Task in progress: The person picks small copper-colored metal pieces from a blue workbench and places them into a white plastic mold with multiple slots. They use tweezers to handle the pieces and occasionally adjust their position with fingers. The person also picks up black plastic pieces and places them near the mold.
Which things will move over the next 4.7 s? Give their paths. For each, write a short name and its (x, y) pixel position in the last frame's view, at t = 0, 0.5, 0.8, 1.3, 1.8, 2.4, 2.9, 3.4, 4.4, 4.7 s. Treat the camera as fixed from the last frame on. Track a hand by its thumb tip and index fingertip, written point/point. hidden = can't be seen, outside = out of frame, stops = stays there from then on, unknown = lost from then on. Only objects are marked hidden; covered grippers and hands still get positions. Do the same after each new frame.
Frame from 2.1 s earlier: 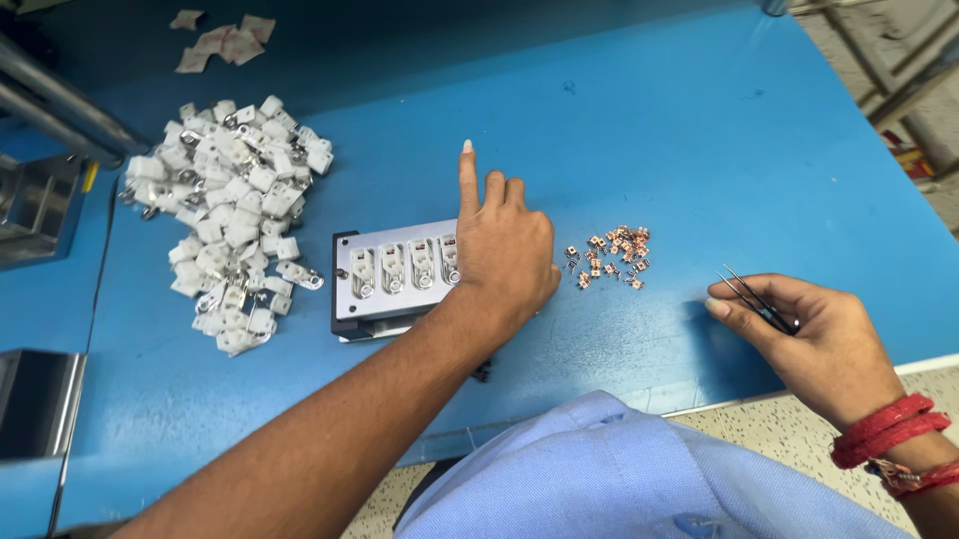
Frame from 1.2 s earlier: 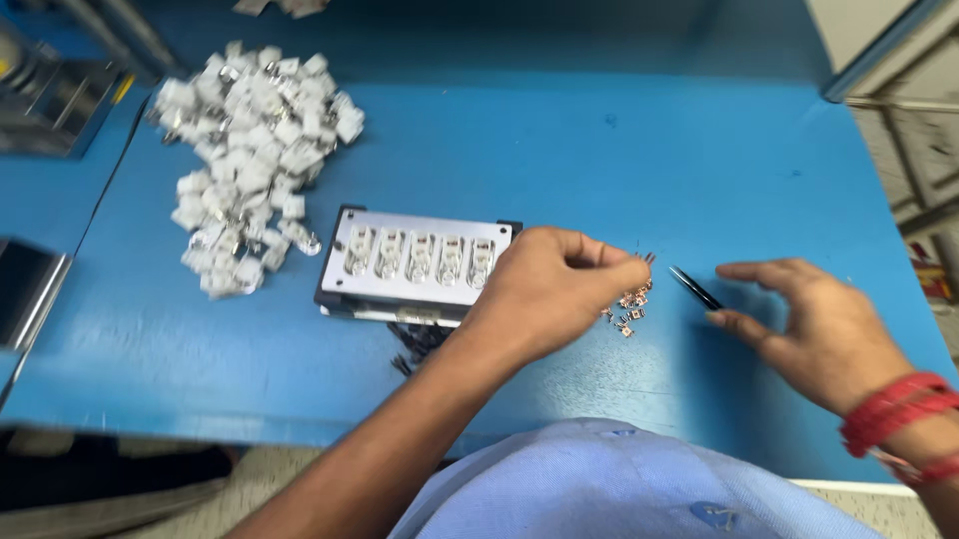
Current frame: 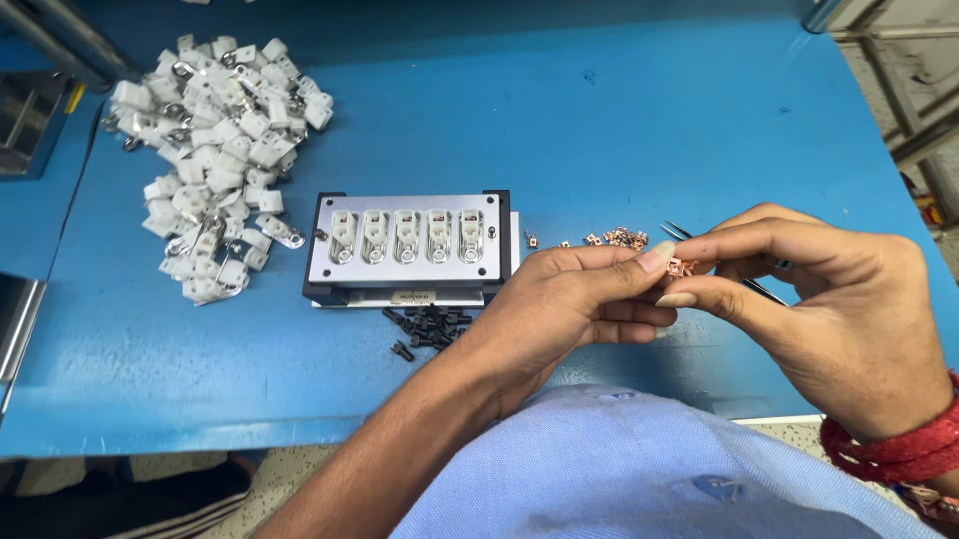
small clump of copper clips: (682, 268) (696, 284) (711, 273) (727, 280) (683, 315) (629, 306) (639, 302) (640, 335) stops
left hand: (654, 249)/(680, 288) (672, 269)/(686, 305) (700, 270)/(709, 273) (744, 279)/(749, 290) (625, 304)/(626, 330) (622, 286)/(629, 333) (643, 304)/(651, 329) (607, 361)/(582, 338) (586, 304)/(569, 300) (573, 334)/(551, 340)
right hand: (683, 290)/(684, 255) (693, 304)/(704, 267) (735, 287)/(740, 261) (759, 305)/(758, 286) (686, 334)/(690, 321) (634, 331)/(636, 300) (666, 326)/(655, 305) (640, 368)/(638, 331) (656, 316)/(671, 310) (661, 286)/(659, 269)

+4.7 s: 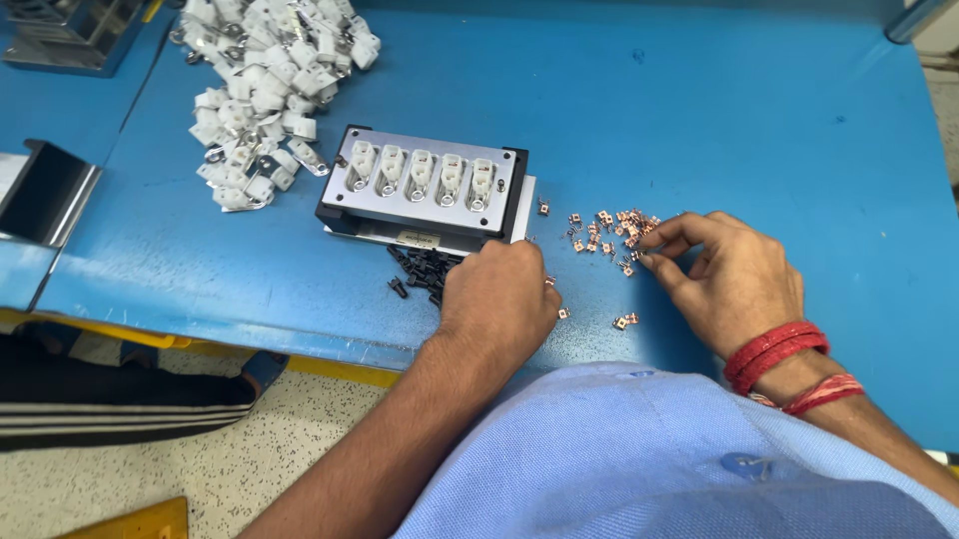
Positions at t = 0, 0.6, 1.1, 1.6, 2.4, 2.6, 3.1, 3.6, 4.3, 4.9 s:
left hand: (546, 290)/(524, 293) (588, 285)/(569, 297) (608, 264)/(618, 251) (595, 288)/(585, 280) (552, 194)/(554, 188) (545, 203)/(553, 170) (553, 226)/(576, 208) (551, 253)/(563, 246) (643, 197)/(641, 195) (643, 183)/(675, 190)
right hand: (645, 261)/(647, 245) (647, 274)/(666, 260) (648, 312)/(671, 308) (641, 275)/(659, 272) (672, 287)/(689, 282) (672, 290)/(684, 286) (651, 283)/(663, 278) (678, 250)/(673, 178) (690, 212)/(674, 202) (715, 215)/(719, 181)

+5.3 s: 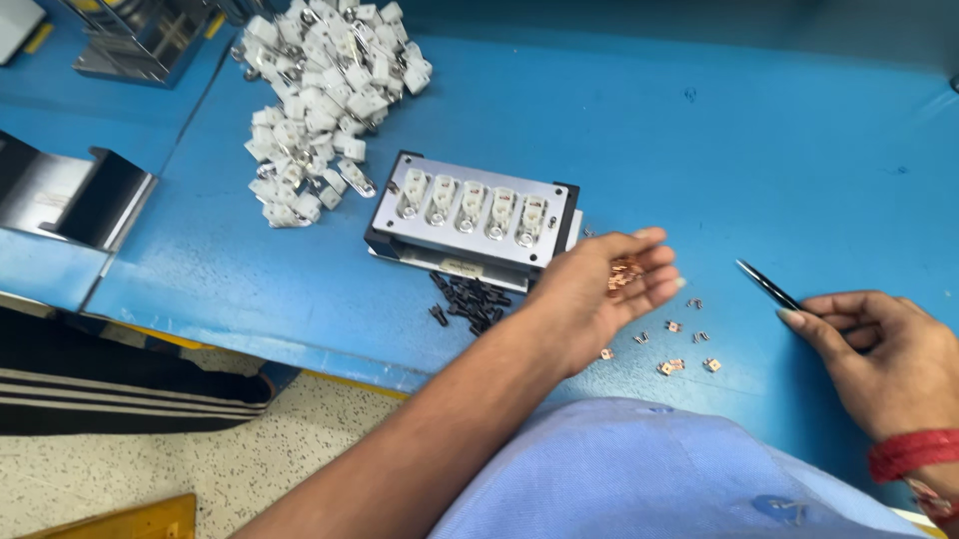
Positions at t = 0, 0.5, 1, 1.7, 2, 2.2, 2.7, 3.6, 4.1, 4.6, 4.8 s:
black tweezers: (788, 302) (762, 277) (762, 255) (722, 266) (712, 268) (715, 245) (717, 251) (711, 236) (740, 246) (736, 241) (751, 251)
handful of copper clips: (623, 275) (535, 335) (563, 329) (562, 325) stops
left hand: (640, 238)/(663, 241) (545, 299)/(574, 292) (587, 273)/(612, 298) (602, 267)/(607, 299) (602, 270)/(606, 299) (601, 271)/(602, 299) (607, 269)/(604, 300) (597, 274)/(602, 304) stops
right hand: (791, 320)/(818, 314) (776, 292)/(786, 271) (772, 274)/(788, 257) (719, 278)/(725, 263) (703, 285)/(714, 269) (711, 258)/(718, 243) (711, 262)/(716, 246) (697, 250)/(710, 234) (737, 263)/(752, 248) (731, 250)/(741, 241) (748, 255)/(757, 246)

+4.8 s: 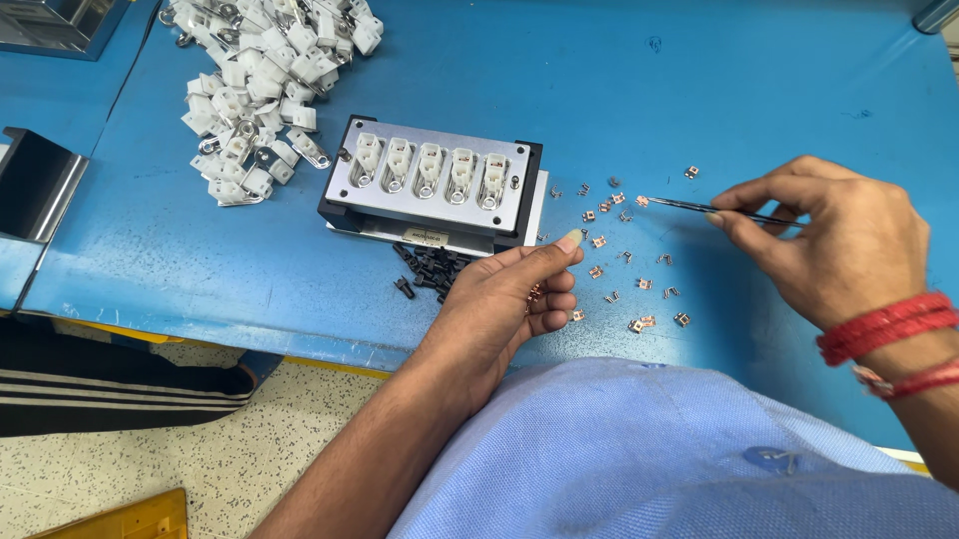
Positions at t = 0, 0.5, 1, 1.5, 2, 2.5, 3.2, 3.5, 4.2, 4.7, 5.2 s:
black tweezers: (721, 211) (767, 172) (781, 269) (853, 307) stops
handful of copper clips: (533, 292) (542, 286) (547, 306) (579, 291) (611, 290) (605, 289) (595, 289) (591, 296) (587, 305) (575, 301) (562, 292)
left hand: (569, 243)/(579, 273) (560, 234)/(587, 273) (579, 262)/(599, 288) (655, 313)/(616, 308) (601, 275)/(619, 264) (619, 262)/(622, 267) (625, 229)/(639, 277) (621, 230)/(635, 286) (624, 241)/(633, 294) (613, 234)/(627, 287) (591, 235)/(591, 275)
right hand: (717, 215)/(726, 206) (771, 188)/(788, 171) (786, 281)/(806, 264) (646, 250)/(583, 286) (754, 190)/(705, 147) (644, 297)/(640, 257) (660, 259)/(645, 245) (639, 276)/(656, 255) (643, 278)/(653, 253) (621, 288)/(641, 272) (634, 242)/(651, 228)

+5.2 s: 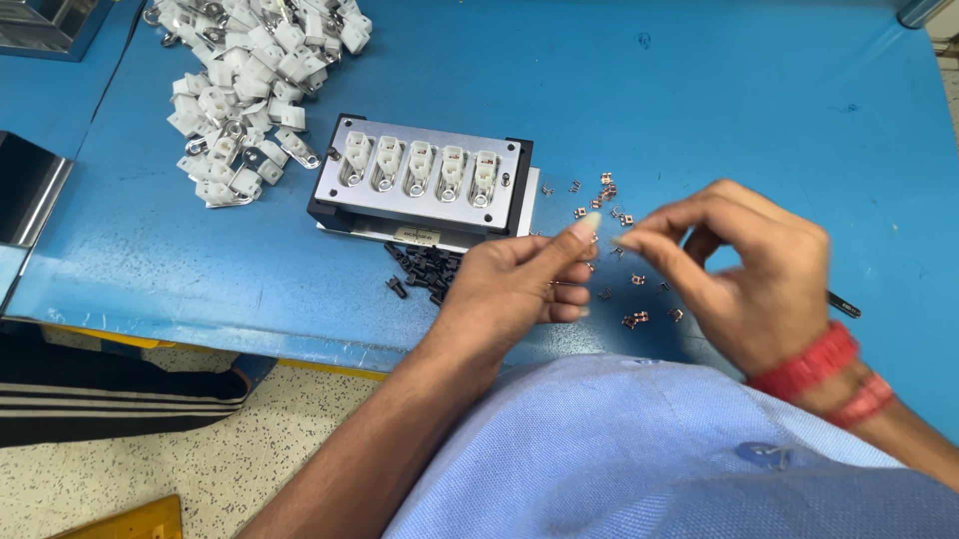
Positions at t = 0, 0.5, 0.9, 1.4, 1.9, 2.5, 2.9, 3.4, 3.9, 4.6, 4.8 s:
handful of copper clips: (557, 289) (553, 301) (559, 300) (564, 301) (565, 300) (559, 302) (551, 307) (542, 313) (532, 319) (557, 292) (564, 283)
left hand: (586, 232)/(587, 272) (593, 244)/(592, 284) (599, 247)/(597, 289) (604, 251)/(600, 289) (606, 250)/(599, 290) (597, 249)/(598, 287) (596, 270)/(596, 274) (579, 271)/(592, 278) (567, 257)/(569, 302) (538, 266)/(566, 267) (555, 265)/(575, 249)
right hand: (629, 238)/(645, 224) (636, 210)/(641, 194) (631, 200)/(627, 184) (632, 200)/(631, 189) (620, 210)/(609, 191) (659, 196)/(651, 179) (613, 291)/(604, 269) (631, 275)/(623, 254) (595, 317)/(599, 271) (576, 291)/(569, 251) (573, 294)/(571, 268)

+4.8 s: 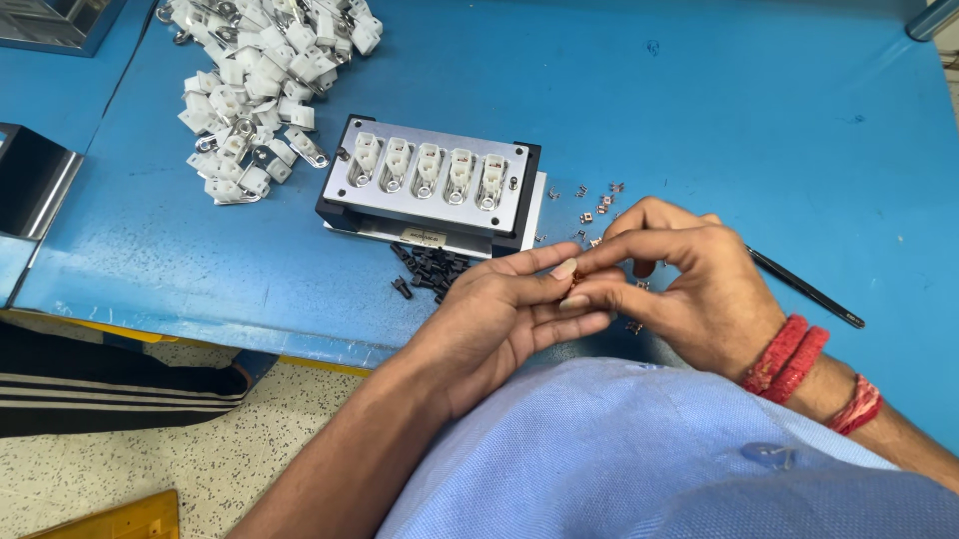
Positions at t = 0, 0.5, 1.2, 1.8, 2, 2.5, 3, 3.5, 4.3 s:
handful of copper clips: (569, 287) (559, 288) (545, 289) hidden hidden hidden (559, 320) (560, 316) (557, 324)
left hand: (561, 269)/(581, 253) (566, 271)/(585, 267) (560, 229)/(584, 278) (560, 296)/(576, 276) (583, 296)/(587, 283) (596, 269)/(591, 296) (588, 247)/(598, 308) (593, 258)/(603, 290) (605, 274)/(601, 310)
right hand: (579, 298)/(577, 272) (627, 281)/(636, 253) (629, 258)/(639, 233) (669, 289)/(683, 272) (684, 299)/(701, 288) (610, 303)/(603, 279) (608, 300)/(607, 277) (618, 295)/(620, 269) (631, 303)/(634, 236)

